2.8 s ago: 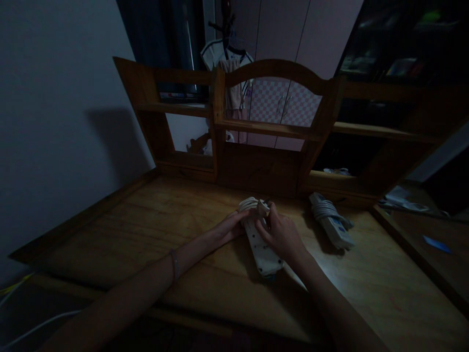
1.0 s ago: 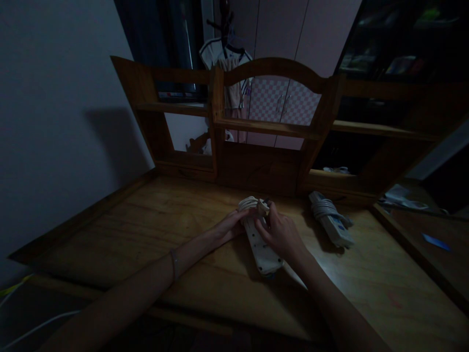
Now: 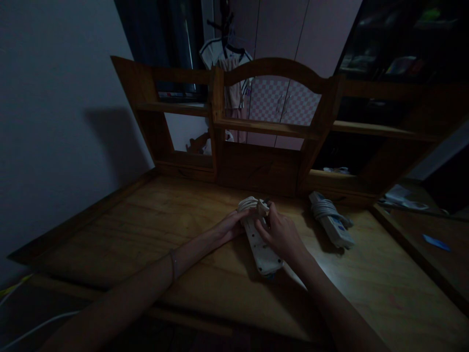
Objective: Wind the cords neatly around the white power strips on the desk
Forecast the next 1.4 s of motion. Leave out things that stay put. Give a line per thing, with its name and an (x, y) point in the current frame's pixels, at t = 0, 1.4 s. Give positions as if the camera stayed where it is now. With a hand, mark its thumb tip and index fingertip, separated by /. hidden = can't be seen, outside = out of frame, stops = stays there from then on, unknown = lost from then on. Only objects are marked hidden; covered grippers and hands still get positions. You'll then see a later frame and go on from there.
right hand: (259, 221)/(264, 205) (251, 219)/(248, 212)

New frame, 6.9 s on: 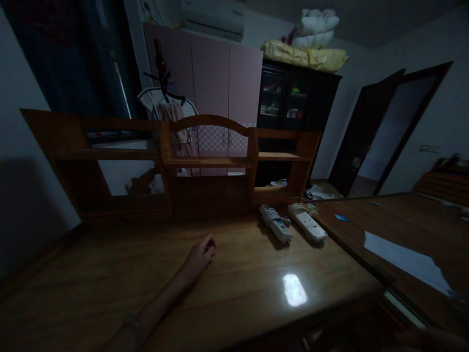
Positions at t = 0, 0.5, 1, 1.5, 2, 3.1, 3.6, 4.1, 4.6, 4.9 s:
white power strip with blue sockets and grey cord: (276, 224) (276, 224) (276, 224) (276, 224) (273, 222) (244, 241) (242, 235) (238, 237) (236, 242) (235, 241)

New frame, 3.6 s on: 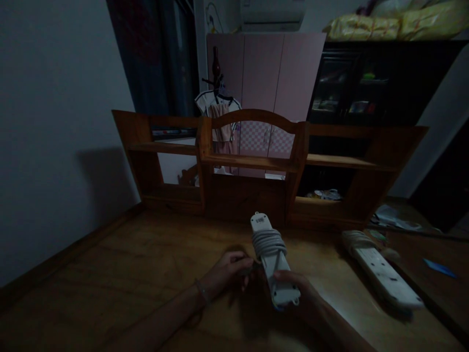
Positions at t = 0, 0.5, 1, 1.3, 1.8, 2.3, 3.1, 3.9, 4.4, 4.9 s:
white power strip with blue sockets and grey cord: (273, 260) (267, 261) (263, 267) (263, 266) (260, 265) (262, 270) (264, 270) (263, 268) (265, 271) (273, 262)
left hand: (253, 260)/(252, 268) (248, 258)/(253, 270) (253, 268)/(253, 272) (254, 268)/(252, 273) (256, 276)/(257, 264) (256, 273)/(258, 267) (256, 275)/(258, 271) (258, 280)/(260, 268) (242, 253)/(255, 273) (247, 258)/(255, 257)

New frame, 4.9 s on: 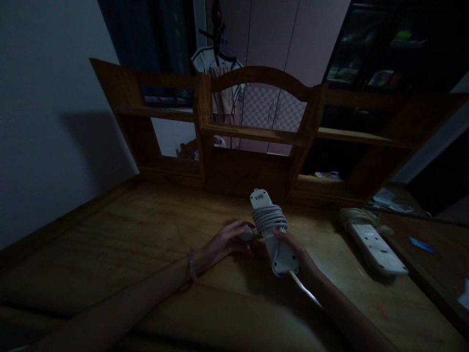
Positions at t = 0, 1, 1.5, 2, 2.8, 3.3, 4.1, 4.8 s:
white power strip with blue sockets and grey cord: (273, 232) (270, 231) (274, 229) (272, 231) (282, 227) (255, 234) stops
left hand: (248, 227)/(255, 227) (250, 234)/(252, 221) (249, 236)/(251, 222) (249, 237)/(254, 225) (240, 224)/(252, 219) (249, 259)/(265, 239) (254, 254)/(262, 231) (247, 233)/(254, 226)
right hand: (276, 231)/(269, 235) (273, 239)/(269, 230) (277, 235)/(269, 231) (275, 242)/(271, 233) (289, 235)/(277, 233) (274, 252)/(270, 223) (276, 247)/(269, 222) (278, 248)/(275, 216)

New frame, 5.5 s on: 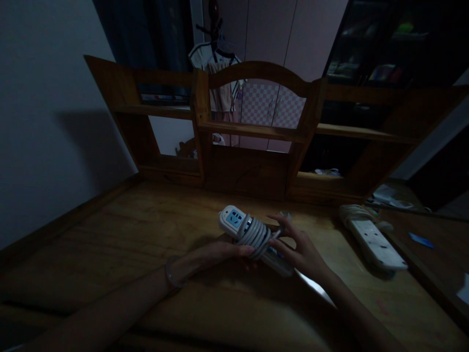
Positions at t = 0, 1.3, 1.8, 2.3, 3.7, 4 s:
white power strip with blue sockets and grey cord: (255, 240) (243, 225) (241, 229) hidden (231, 232) hidden
left hand: (253, 252)/(262, 243) (228, 206)/(245, 211) (226, 206)/(246, 214) unknown
right hand: (272, 242)/(270, 218) (289, 221)/(282, 210) (288, 221)/(281, 211) (287, 221)/(280, 211) stops

